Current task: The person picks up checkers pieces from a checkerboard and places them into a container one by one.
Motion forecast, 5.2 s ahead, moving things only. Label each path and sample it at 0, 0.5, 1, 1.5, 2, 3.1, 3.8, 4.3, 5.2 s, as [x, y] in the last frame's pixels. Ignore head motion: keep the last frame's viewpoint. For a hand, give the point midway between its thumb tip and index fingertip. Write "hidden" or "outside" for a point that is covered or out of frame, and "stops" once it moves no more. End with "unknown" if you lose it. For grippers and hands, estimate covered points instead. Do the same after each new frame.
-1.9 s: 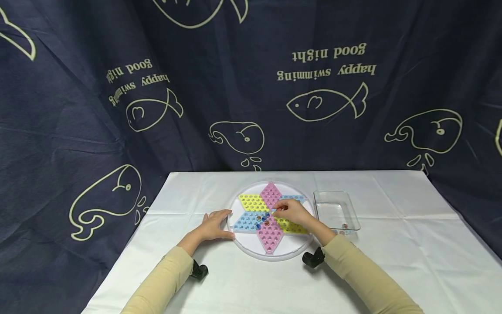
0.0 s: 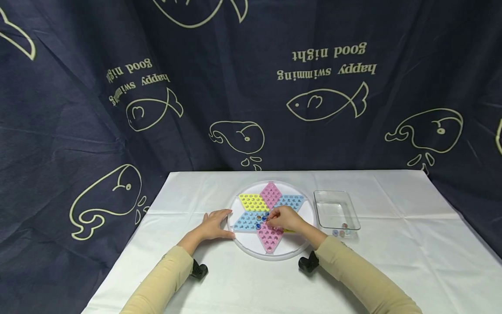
red glass marble: [267, 222] [270, 214] [279, 205] [299, 196] [318, 192] [322, 214] stops
right hand: [273, 224] [276, 217] [285, 207] [303, 198] [323, 193] [338, 197] [328, 194] [310, 194] [283, 201]

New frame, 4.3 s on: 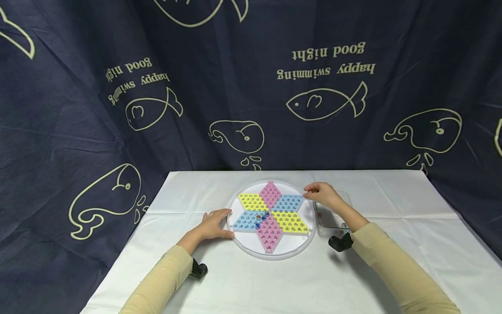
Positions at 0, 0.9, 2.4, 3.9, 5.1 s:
blue glass marble: [267, 214] [267, 214] [267, 212] [275, 204] [312, 191]
right hand: [309, 193] [283, 200] [272, 216] [280, 206] [317, 192]

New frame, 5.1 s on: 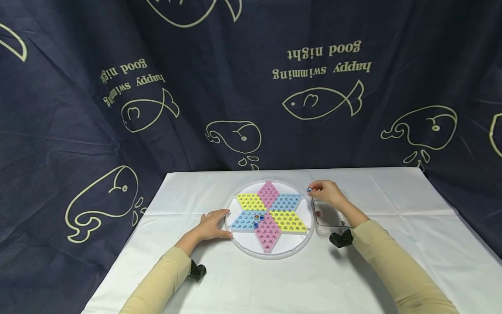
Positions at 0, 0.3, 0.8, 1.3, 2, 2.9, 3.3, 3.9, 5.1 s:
blue glass marble: [309, 190] [315, 192] [326, 194] [317, 210] [317, 210] hidden hidden hidden hidden
right hand: [314, 191] [321, 193] [331, 195] [330, 194] [312, 192] [285, 198] [277, 203] [270, 211] [266, 220]

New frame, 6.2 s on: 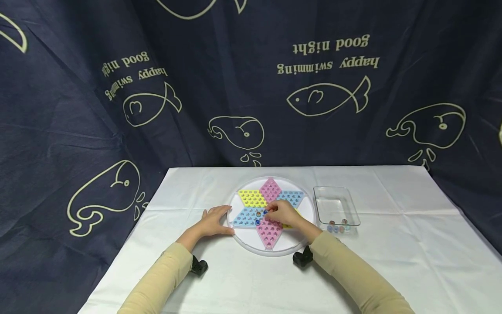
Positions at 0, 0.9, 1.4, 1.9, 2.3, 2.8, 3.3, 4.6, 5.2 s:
blue glass marble: [265, 212] [281, 200] [296, 193] [314, 188] [326, 188] [336, 190] [338, 191] [322, 214] [322, 214]
right hand: [269, 215] [286, 201] [302, 194] [319, 190] [330, 191] [340, 192] [341, 193] [328, 190] [305, 189]

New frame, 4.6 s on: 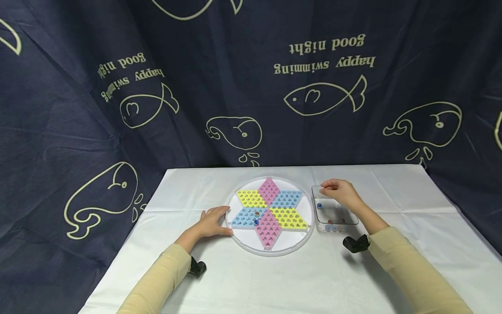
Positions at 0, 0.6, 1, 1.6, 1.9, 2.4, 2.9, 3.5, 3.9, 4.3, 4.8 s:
right hand: [326, 189] [303, 189] [289, 194] [275, 204] [269, 209] [264, 215] [260, 221] [259, 225] [259, 225] [259, 223] [263, 218]

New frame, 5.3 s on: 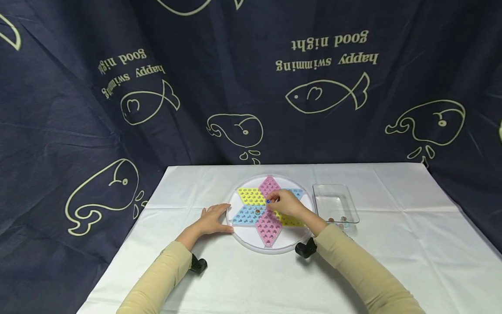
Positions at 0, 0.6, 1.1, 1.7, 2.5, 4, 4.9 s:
blue glass marble: [268, 201] [279, 194] [294, 190] [311, 186] [329, 189] [319, 209] [319, 209]
right hand: [271, 205] [283, 197] [298, 191] [314, 188] [333, 191] [281, 194] [262, 206]

